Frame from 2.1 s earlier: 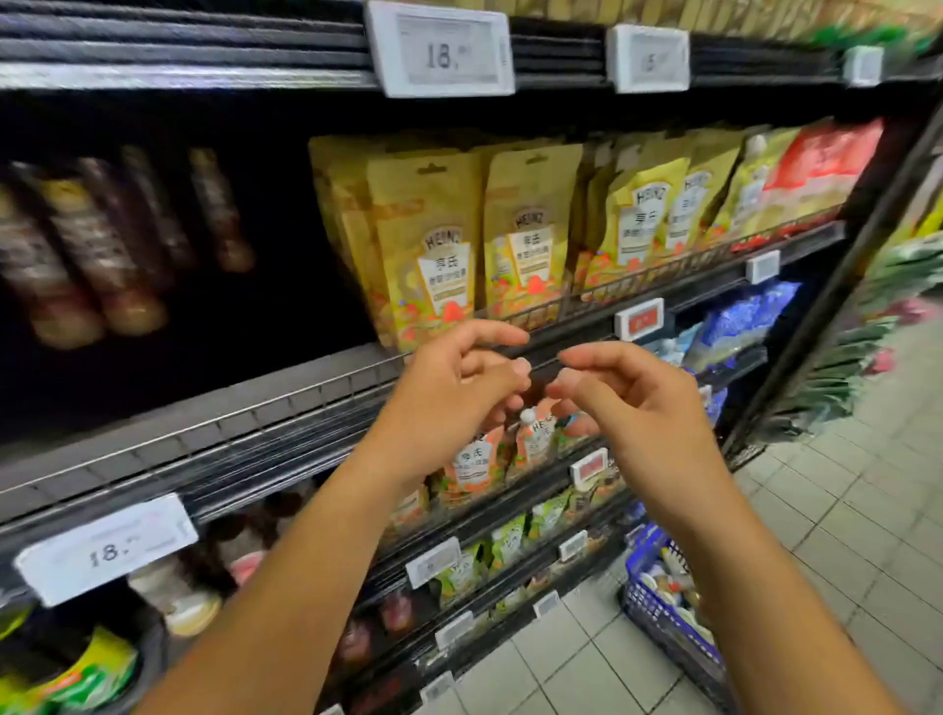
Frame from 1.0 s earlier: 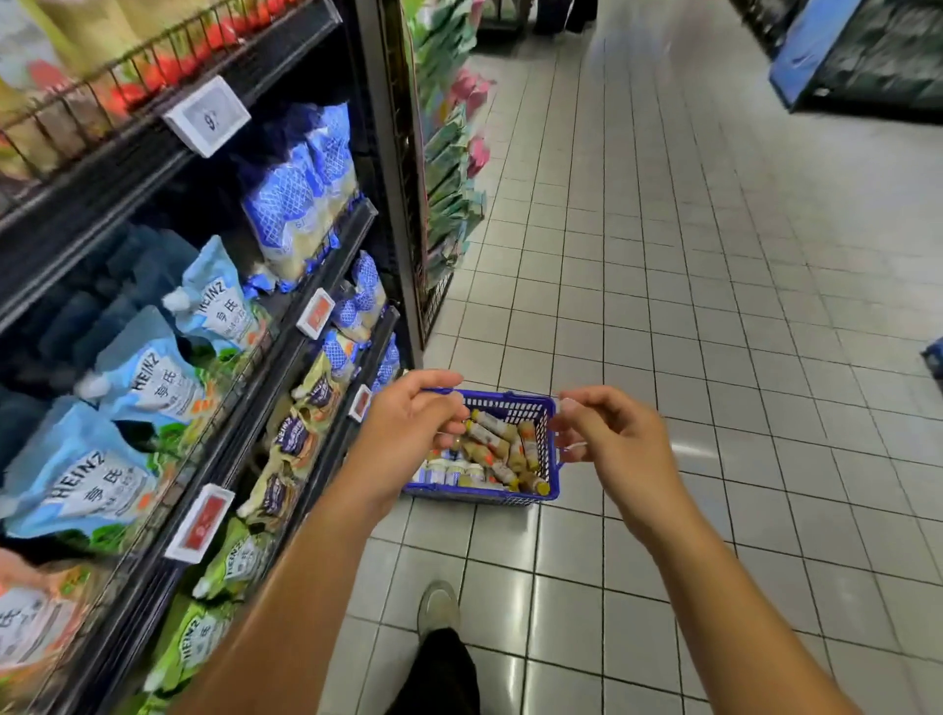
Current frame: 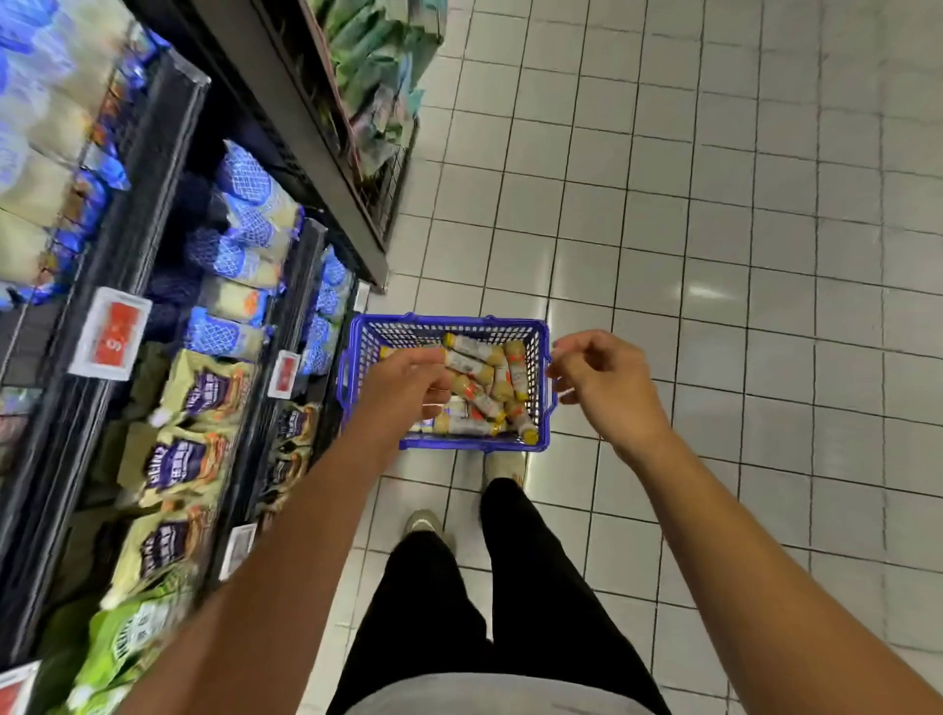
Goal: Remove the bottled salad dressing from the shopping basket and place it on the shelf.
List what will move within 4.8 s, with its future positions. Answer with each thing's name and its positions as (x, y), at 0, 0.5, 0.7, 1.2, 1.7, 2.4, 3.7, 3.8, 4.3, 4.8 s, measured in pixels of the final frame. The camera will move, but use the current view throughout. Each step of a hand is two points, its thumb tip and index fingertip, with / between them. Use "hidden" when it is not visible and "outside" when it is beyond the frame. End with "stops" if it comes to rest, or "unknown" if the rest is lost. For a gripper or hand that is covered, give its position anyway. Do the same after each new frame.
yellow-capped sesame dressing bottle: (469, 366) (469, 366) (469, 366) (459, 361) (464, 369) (463, 338) (143, 379) (89, 484) outside hidden
yellow-capped sesame dressing bottle: (474, 348) (474, 348) (474, 348) (467, 346) (472, 351) (492, 337) (235, 292) (176, 379) outside hidden
left hand: (437, 370)/(445, 359) (471, 374)/(474, 374) (474, 379)/(474, 379) (476, 362)/(469, 364) (474, 368)/(463, 365) (459, 329)/(473, 337) (171, 392)/(179, 341) (116, 502)/(124, 435) outside unknown
right hand: (563, 349)/(551, 353) (521, 353)/(520, 364) (503, 361)/(505, 357) (485, 357)/(481, 348) (479, 368)/(481, 360) (487, 342)/(482, 342) (233, 360)/(211, 333) (192, 460)/(145, 433) outside unknown

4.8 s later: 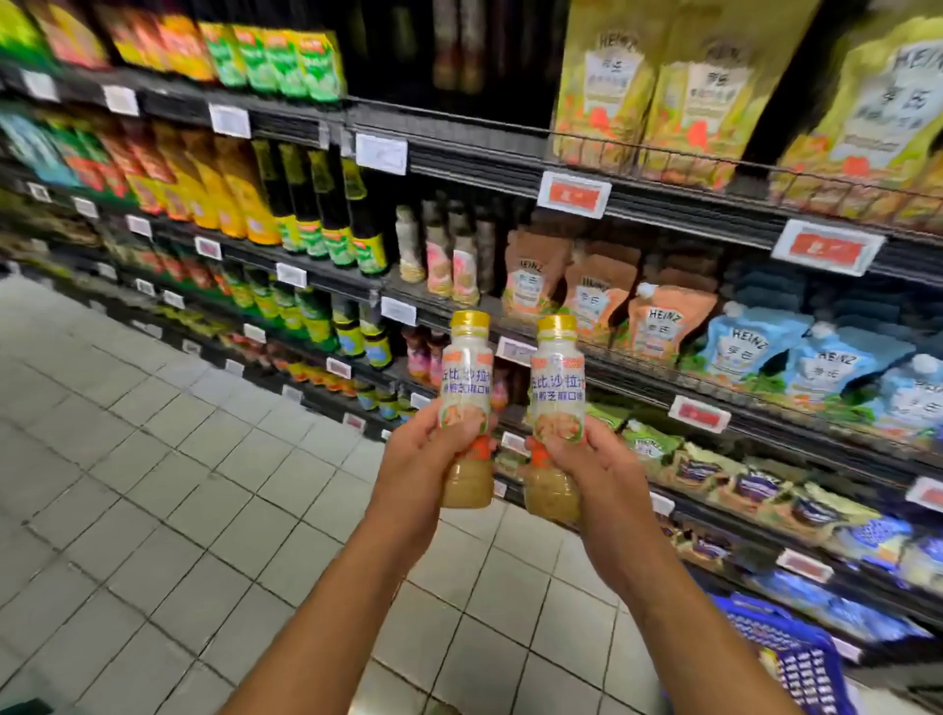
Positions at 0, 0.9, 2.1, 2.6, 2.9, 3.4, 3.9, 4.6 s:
yellow-capped sesame dressing bottle: (467, 408) (344, 219) (401, 9) (426, 45) (429, 47) (459, 47) (498, 45) (505, 34)
yellow-capped sesame dressing bottle: (556, 417) (433, 217) (448, 4) (470, 60) (467, 58) (496, 58) (532, 53) (536, 43)
left hand: (480, 423)/(491, 409) (357, 225)/(368, 223) (419, 42)/(414, 13) (442, 87)/(445, 49) (432, 103)/(440, 85) (462, 107)/(460, 94) (496, 88)/(495, 65) (497, 62)/(489, 39)
right hand: (546, 435)/(535, 410) (424, 239)/(424, 229) (438, 37)/(446, 31) (452, 95)/(478, 79) (448, 99)/(488, 83) (480, 110)/(506, 99) (515, 97)/(541, 84) (523, 85)/(546, 81)

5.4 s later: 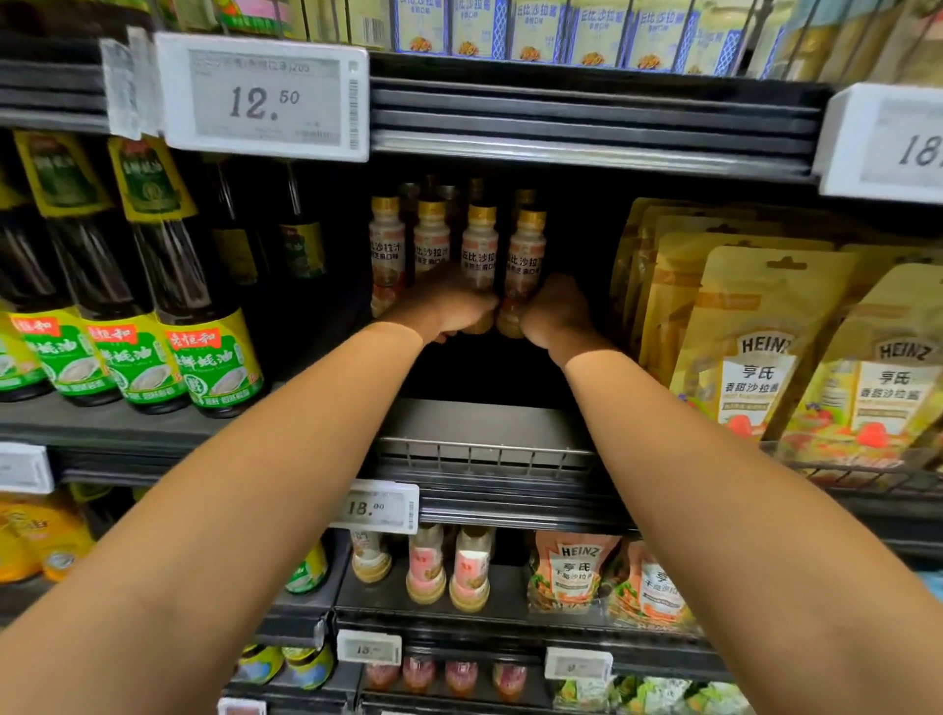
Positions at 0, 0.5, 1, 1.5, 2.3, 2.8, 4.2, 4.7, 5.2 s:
yellow-capped sesame dressing bottle: (479, 267) (452, 278) (452, 278) hidden hidden hidden hidden hidden hidden
yellow-capped sesame dressing bottle: (522, 273) (497, 282) (497, 282) hidden hidden hidden hidden hidden hidden
left hand: (495, 294)/(484, 299) (532, 340)/(531, 336) (730, 545)/(738, 531) outside outside outside outside outside outside
right hand: (506, 305)/(522, 289) (545, 359)/(557, 341) (782, 627)/(793, 613) outside unknown

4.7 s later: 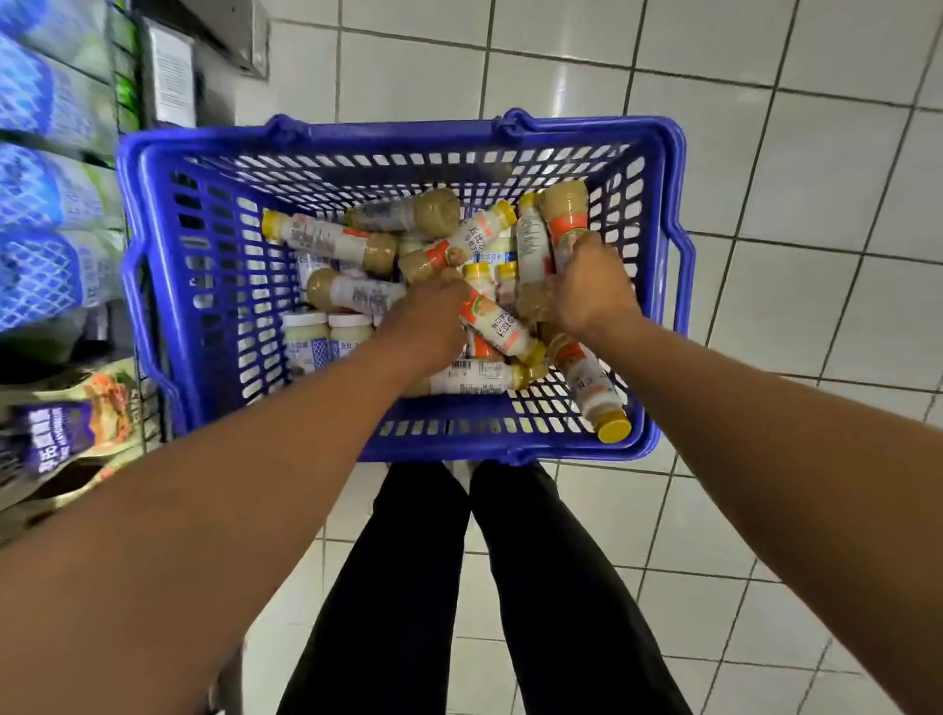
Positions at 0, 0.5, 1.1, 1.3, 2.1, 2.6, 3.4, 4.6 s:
yellow-capped sesame dressing bottle: (491, 321) (495, 335) (420, 289) (389, 298) hidden hidden hidden hidden
yellow-capped sesame dressing bottle: (570, 236) (562, 268) (531, 283) (539, 315) hidden hidden hidden hidden
left hand: (455, 330)/(468, 300) (472, 332)/(482, 293) (446, 322)/(406, 301) (426, 328)/(384, 299) unknown
right hand: (551, 282)/(577, 251) (539, 231)/(570, 191) (537, 256)/(573, 247) (552, 338)/(542, 343) unknown

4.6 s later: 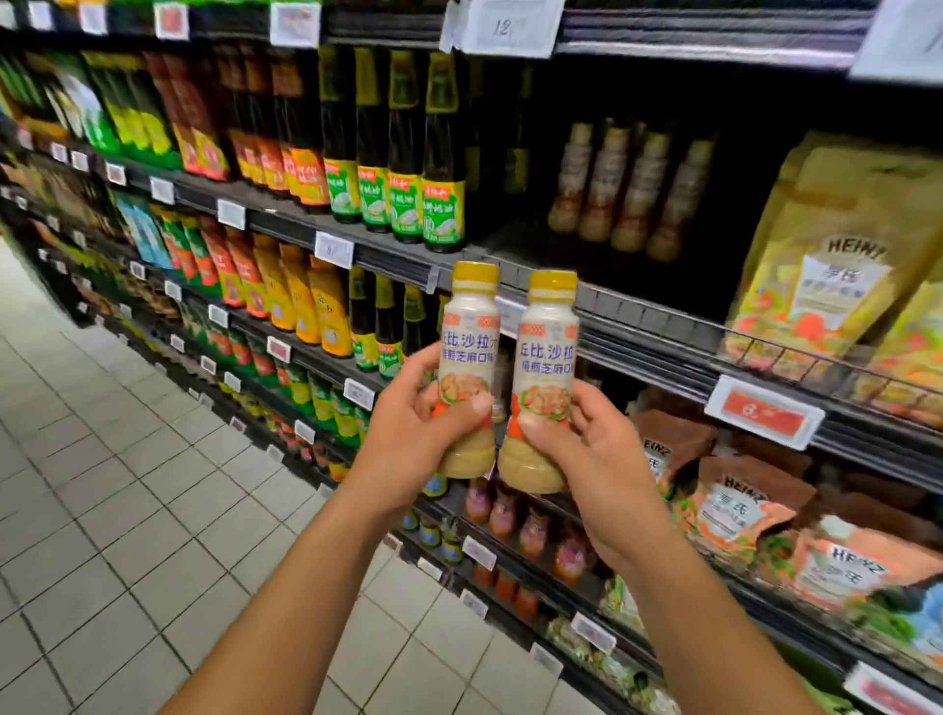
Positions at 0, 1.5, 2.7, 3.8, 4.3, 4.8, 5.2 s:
yellow-capped sesame dressing bottle: (469, 369) (537, 205) (562, 188) (547, 171) (547, 171) (547, 171) hidden
yellow-capped sesame dressing bottle: (541, 380) (581, 221) (601, 201) (588, 188) (588, 188) (588, 188) hidden
left hand: (486, 401)/(467, 351) (544, 236)/(545, 201) (564, 223)/(553, 201) (578, 213)/(576, 197) (601, 237)/(612, 230) (696, 414)/(712, 412) outside
right hand: (516, 415)/(527, 382) (544, 244)/(574, 242) (573, 236)/(603, 217) (610, 203)/(609, 200) (624, 257)/(614, 254) (703, 460)/(688, 452) outside

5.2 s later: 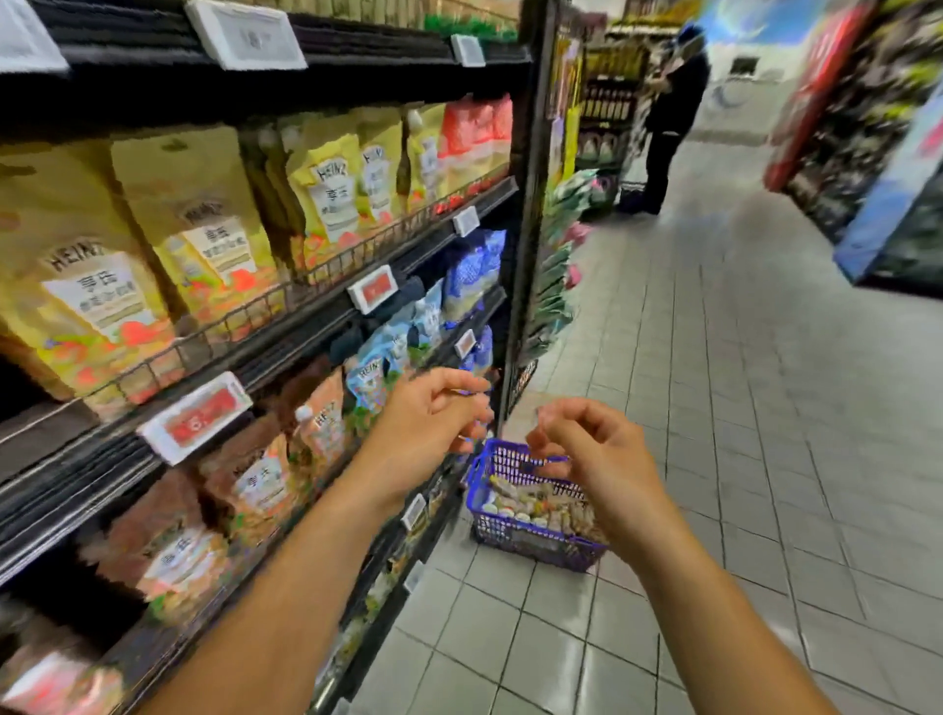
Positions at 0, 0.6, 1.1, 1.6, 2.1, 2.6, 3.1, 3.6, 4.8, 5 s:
yellow-capped sesame dressing bottle: hidden hidden (553, 500) (553, 500) (553, 500) (553, 500) (552, 498) (553, 502) (587, 359) (583, 333)
yellow-capped sesame dressing bottle: hidden hidden (577, 514) (577, 514) (577, 514) (577, 514) (575, 510) (570, 519) (608, 369) (611, 337)
left hand: (479, 401)/(486, 391) (588, 373)/(595, 366) (570, 336)/(577, 332) (560, 333)/(567, 330) (580, 367)/(584, 367) (556, 457)/(558, 461) (541, 501)/(536, 502) (548, 514)/(538, 504) (590, 365)/(590, 367) (594, 341)/(588, 343)
right hand: (536, 419)/(533, 422) (657, 394)/(654, 394) (621, 350)/(619, 348) (613, 349)/(611, 350) (624, 393)/(621, 394) (592, 476)/(591, 479) (571, 512)/(582, 518) (558, 513)/(565, 522) (598, 366)/(601, 373) (603, 339)/(606, 341)

